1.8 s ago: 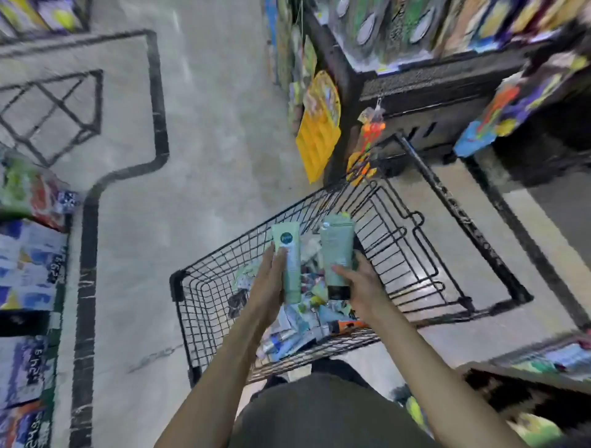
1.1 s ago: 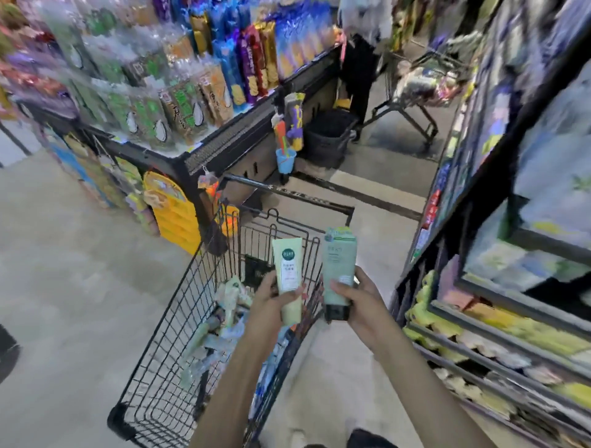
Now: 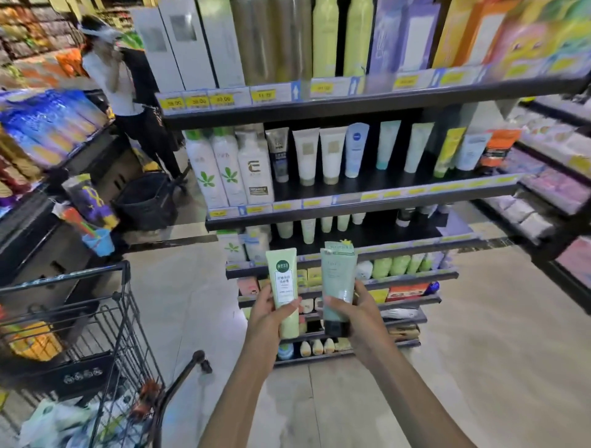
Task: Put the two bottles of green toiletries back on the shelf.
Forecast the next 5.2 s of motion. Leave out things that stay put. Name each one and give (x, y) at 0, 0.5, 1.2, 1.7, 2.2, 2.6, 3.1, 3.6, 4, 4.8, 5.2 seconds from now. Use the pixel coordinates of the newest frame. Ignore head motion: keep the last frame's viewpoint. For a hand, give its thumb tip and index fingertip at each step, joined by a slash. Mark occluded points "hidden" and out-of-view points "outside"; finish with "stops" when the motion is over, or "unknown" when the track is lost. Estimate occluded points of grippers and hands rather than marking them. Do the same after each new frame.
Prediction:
light green tube with round dark logo: (284, 290) (272, 274) (263, 265) (263, 268) (263, 279) (265, 280) (293, 269) (316, 243) (314, 234) (333, 223) (330, 223)
grey-green tube with black cap: (338, 288) (310, 265) (287, 236) stops
left hand: (300, 304)/(287, 282) (286, 286)/(278, 270) (275, 275)/(267, 262) (275, 277)/(267, 266) (274, 286)/(265, 274) (276, 289)/(268, 276) (308, 282)/(296, 266) (328, 254)/(317, 246) (325, 242)/(313, 234) (338, 231)/(328, 228) (337, 230)/(327, 230)
right hand: (322, 302)/(333, 281) (300, 275)/(307, 262) (277, 240)/(289, 231) (280, 237)/(290, 228) (278, 247)/(287, 233) (281, 248)/(290, 234) (346, 244)/(348, 237) (360, 251)/(359, 245) stops

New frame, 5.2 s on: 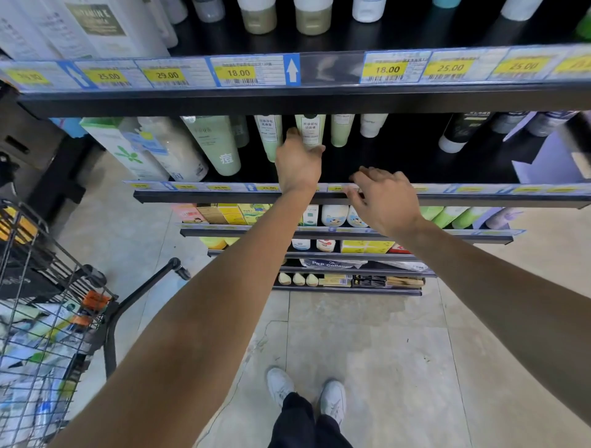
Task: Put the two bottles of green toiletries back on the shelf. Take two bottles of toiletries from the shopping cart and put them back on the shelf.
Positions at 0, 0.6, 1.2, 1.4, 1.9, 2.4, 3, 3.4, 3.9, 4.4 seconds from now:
white tube with gold cap: hidden hidden hidden hidden hidden (22, 399) (22, 399) (22, 399) (19, 403) outside
pale teal tube with teal cap: hidden hidden hidden hidden hidden hidden hidden outside (16, 382) outside
left hand: (321, 145)/(305, 142) (294, 192)/(277, 182) outside/(0, 393) outside outside outside outside outside (12, 422)/(8, 427) outside
right hand: (350, 189)/(360, 186) (340, 204)/(338, 181) (60, 363)/(88, 318) outside outside outside outside (0, 380)/(4, 370) (29, 377)/(30, 373) outside

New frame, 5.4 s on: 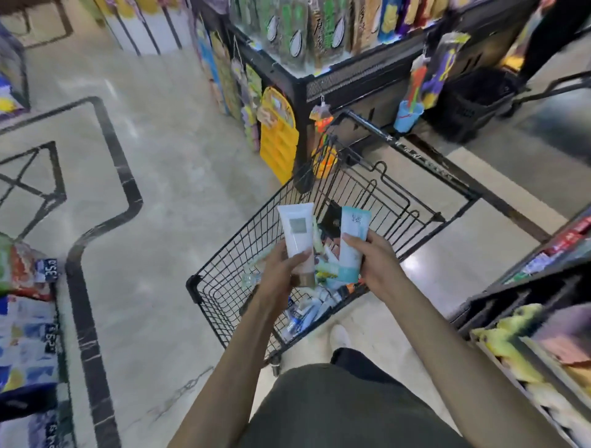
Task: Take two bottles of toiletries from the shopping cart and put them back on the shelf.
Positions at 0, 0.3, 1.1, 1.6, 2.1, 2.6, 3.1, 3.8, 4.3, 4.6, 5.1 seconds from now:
white tube with gold cap: (298, 240) (355, 261) outside outside outside outside outside outside outside outside outside
pale teal tube with teal cap: (352, 243) (422, 285) outside outside hidden hidden outside outside hidden hidden hidden
left hand: (309, 257)/(302, 240) (366, 285)/(363, 264) outside outside unknown
right hand: (342, 240)/(343, 232) (413, 275)/(415, 267) outside outside unknown

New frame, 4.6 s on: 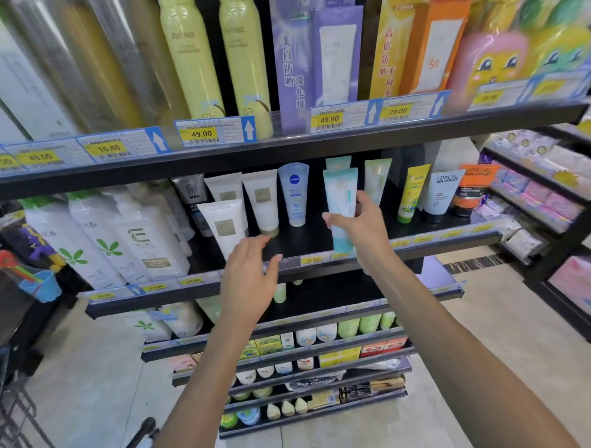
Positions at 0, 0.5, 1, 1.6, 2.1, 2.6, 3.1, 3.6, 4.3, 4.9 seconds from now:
pale teal tube with teal cap: (342, 208) (346, 208) (343, 196) stops
left hand: (277, 255)/(266, 238) (302, 261)/(291, 258) (302, 261)/(291, 262) (296, 266)/(286, 249) outside outside outside outside outside outside
right hand: (323, 216)/(339, 198) (333, 220)/(349, 202) (331, 211)/(346, 199) (344, 221)/(352, 213) (283, 447)/(261, 416) outside outside outside outside outside

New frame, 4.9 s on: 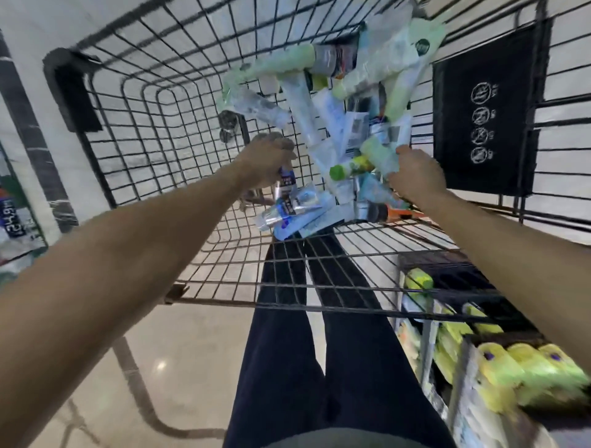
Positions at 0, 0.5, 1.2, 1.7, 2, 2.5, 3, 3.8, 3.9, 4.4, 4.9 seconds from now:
silver and blue men's face wash tube: (284, 174) (276, 176) (268, 160) (357, 323) hidden hidden outside outside outside hidden hidden
light green tube with round dark logo: (381, 157) (382, 163) (422, 163) outside outside outside outside outside outside outside outside
left hand: (277, 175)/(290, 160) (272, 173)/(269, 157) (267, 194)/(246, 179) outside/(383, 339) unknown
right hand: (395, 175)/(400, 161) (380, 179)/(388, 160) (437, 177)/(436, 166) unknown

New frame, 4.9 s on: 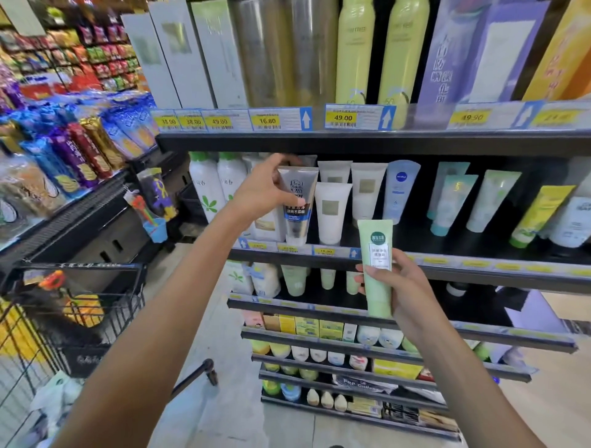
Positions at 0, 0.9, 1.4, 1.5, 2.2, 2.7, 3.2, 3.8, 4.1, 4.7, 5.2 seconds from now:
light green tube with round dark logo: (377, 266) (377, 273) (383, 273) (385, 274) (388, 283) (394, 297) (390, 316) (352, 329) (340, 305) (325, 282) (325, 283)
left hand: (305, 203)/(300, 167) (298, 192)/(301, 178) (297, 179)/(308, 171) (298, 178)/(309, 169) (299, 172)/(307, 166) (295, 182)/(295, 178) (294, 278)/(292, 273) (290, 308)/(285, 295) (289, 310)/(285, 302) stops
right hand: (365, 269)/(370, 249) (364, 276)/(371, 254) (370, 276)/(378, 255) (372, 276)/(381, 256) (375, 285)/(384, 264) (380, 301)/(388, 280) (377, 320)/(382, 299) (340, 334)/(348, 320) (326, 309)/(337, 300) (315, 284)/(327, 277) (316, 292)/(329, 283)

